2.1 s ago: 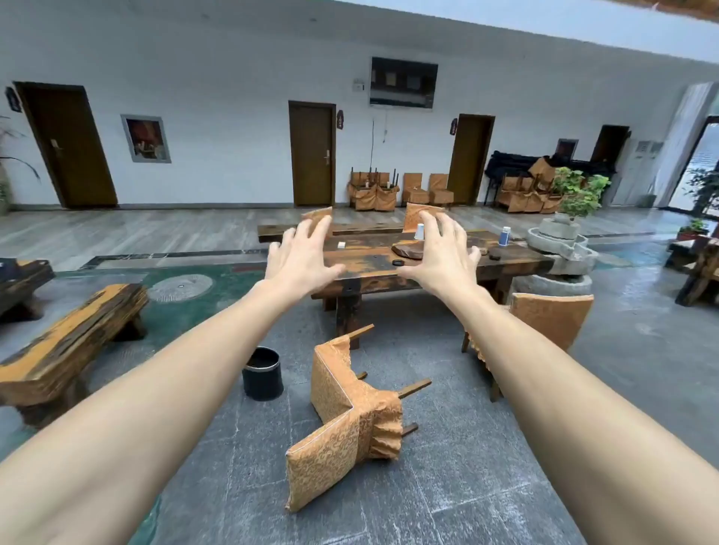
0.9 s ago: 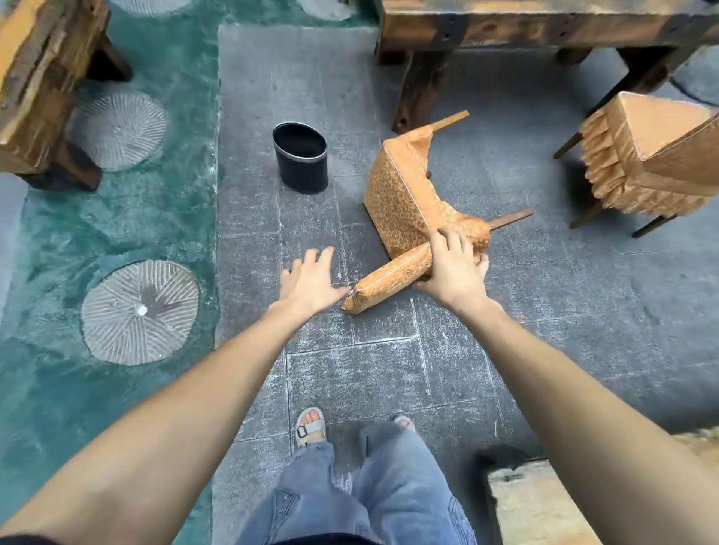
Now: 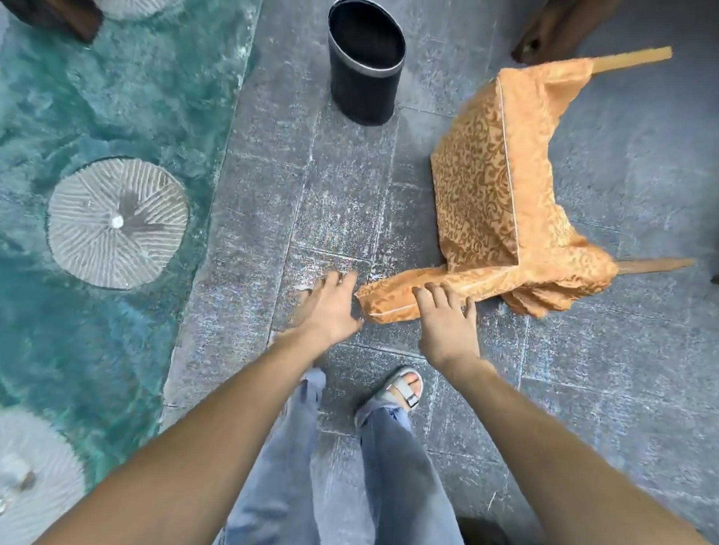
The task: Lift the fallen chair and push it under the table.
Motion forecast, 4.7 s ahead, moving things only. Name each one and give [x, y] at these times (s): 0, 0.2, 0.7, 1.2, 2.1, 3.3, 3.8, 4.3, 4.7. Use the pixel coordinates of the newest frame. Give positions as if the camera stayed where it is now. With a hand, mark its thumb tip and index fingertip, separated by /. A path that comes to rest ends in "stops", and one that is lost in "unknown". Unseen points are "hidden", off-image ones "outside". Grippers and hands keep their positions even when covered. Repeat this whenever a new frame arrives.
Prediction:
chair with orange cover: [511, 214] [511, 214] [501, 218] [566, 206] [647, 169] outside outside outside outside
left hand: [360, 327]/[354, 272] [345, 317]/[342, 269] [327, 323]/[339, 286] [421, 330]/[434, 268] [667, 277]/[690, 240] outside outside outside outside
right hand: [433, 333]/[419, 286] [402, 318]/[386, 283] [410, 299]/[391, 280] [566, 284]/[566, 267] outside outside outside outside outside

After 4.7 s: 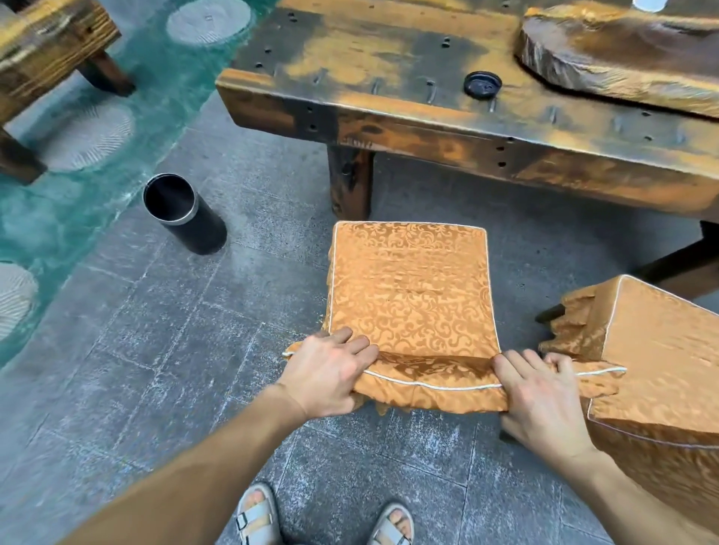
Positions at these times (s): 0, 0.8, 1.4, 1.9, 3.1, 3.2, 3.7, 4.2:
chair with orange cover: [413, 315] [427, 272] [429, 237] [437, 231] [428, 176] [427, 176] [427, 178] [442, 187]
left hand: [353, 397]/[356, 369] [361, 283]/[378, 260] [366, 223]/[380, 205] [391, 219]/[412, 201] [379, 115]/[394, 105] [379, 115]/[395, 105] [382, 129]/[390, 107] [468, 134]/[478, 85]
right hand: [515, 415]/[501, 380] [501, 333]/[488, 297] [493, 272]/[484, 240] [523, 265]/[512, 231] [486, 154]/[485, 125] [486, 153]/[485, 124] [485, 155]/[487, 122] [547, 159]/[553, 99]

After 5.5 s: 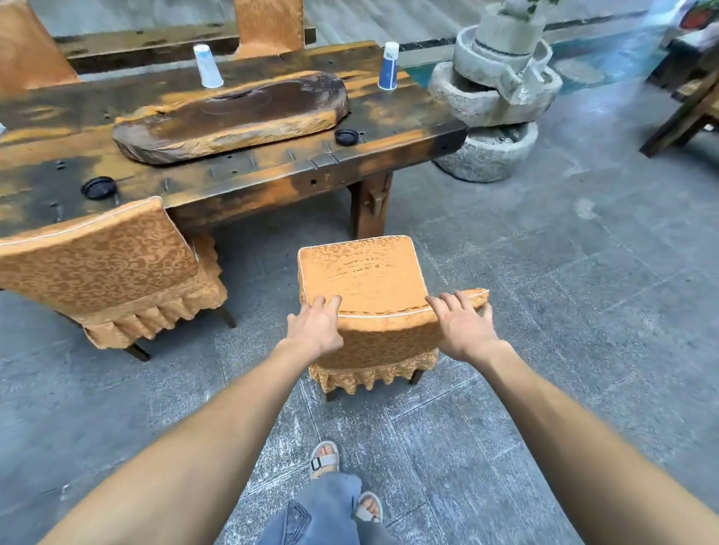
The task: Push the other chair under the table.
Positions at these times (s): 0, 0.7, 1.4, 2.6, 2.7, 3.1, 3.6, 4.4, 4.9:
chair with orange cover: [368, 315] [371, 314] [375, 310] [340, 260] [338, 255] [333, 243] [326, 223] [320, 203] [318, 194]
left hand: [333, 340]/[336, 302] [352, 349]/[350, 298] [343, 330]/[347, 311] [310, 254]/[315, 242] [308, 249]/[313, 237] [294, 226]/[301, 215] [284, 197]/[288, 184] [279, 184]/[282, 167] [277, 186]/[278, 172]
right hand: [440, 338]/[430, 294] [438, 324]/[428, 288] [459, 321]/[432, 307] [399, 230]/[380, 223] [397, 226]/[378, 219] [384, 206]/[364, 198] [366, 180]/[347, 169] [358, 166]/[341, 155] [356, 162]/[336, 153]

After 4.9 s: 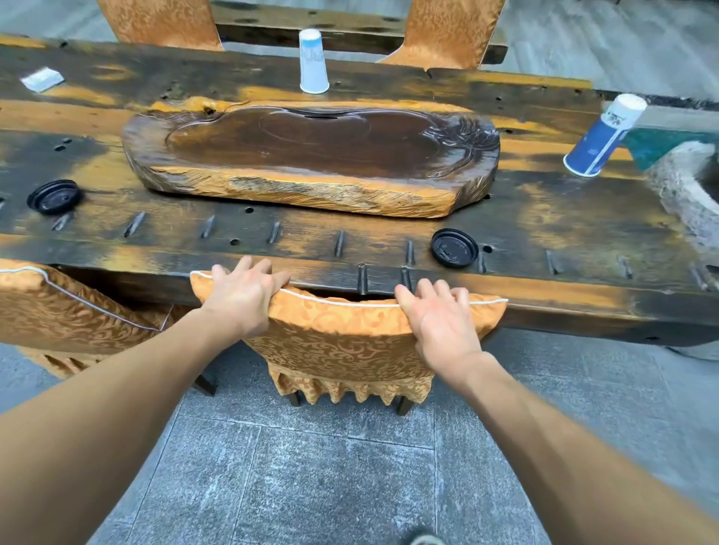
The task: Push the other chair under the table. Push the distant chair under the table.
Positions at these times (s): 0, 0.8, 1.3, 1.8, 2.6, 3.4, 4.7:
chair with orange cover: [348, 335] [406, 339] [406, 339] [406, 339] hidden hidden hidden
left hand: [260, 316]/[284, 283] [502, 261]/[472, 253] outside outside outside outside outside
right hand: [436, 332]/[404, 295] [679, 253]/[640, 235] outside outside outside outside outside

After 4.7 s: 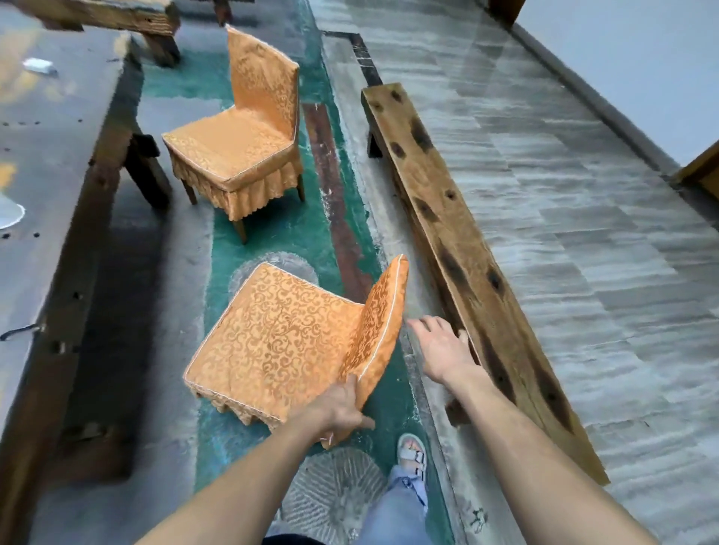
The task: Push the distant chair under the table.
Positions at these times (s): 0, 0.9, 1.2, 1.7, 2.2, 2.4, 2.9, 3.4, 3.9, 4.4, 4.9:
chair with orange cover: [306, 348] [306, 347] [303, 347] [299, 340] [255, 337] [227, 339] [183, 338] [168, 339] [148, 335] stops
left hand: [375, 421]/[346, 369] [370, 395]/[350, 379] [381, 393]/[352, 383] [364, 371]/[350, 357] [306, 349]/[293, 340] [275, 348]/[263, 335] [211, 333]/[196, 316] [145, 326]/[128, 309] [101, 308]/[76, 296] stops
right hand: [431, 360]/[412, 318] [400, 304]/[378, 298] [408, 306]/[385, 300] [390, 287]/[372, 281] [328, 255]/[312, 260] [294, 249]/[280, 255] [234, 235]/[214, 241] [169, 226]/[148, 232] [115, 213]/[91, 221] [113, 213]/[88, 221] [109, 215]/[87, 220]

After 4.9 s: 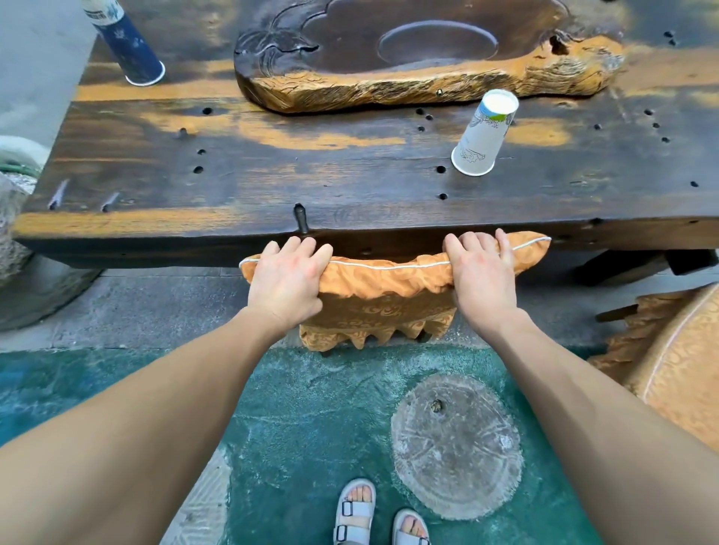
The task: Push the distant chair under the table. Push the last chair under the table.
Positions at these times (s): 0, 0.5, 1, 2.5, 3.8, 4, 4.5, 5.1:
chair with orange cover: [382, 294] [500, 318] stops
chair with orange cover: [674, 354] [674, 354] [674, 354] outside outside outside outside outside
left hand: [303, 298]/[316, 267] [343, 315]/[330, 270] [596, 379]/[555, 348] outside outside outside outside outside
right hand: [468, 276]/[453, 252] [521, 326]/[489, 269] outside outside outside outside outside outside

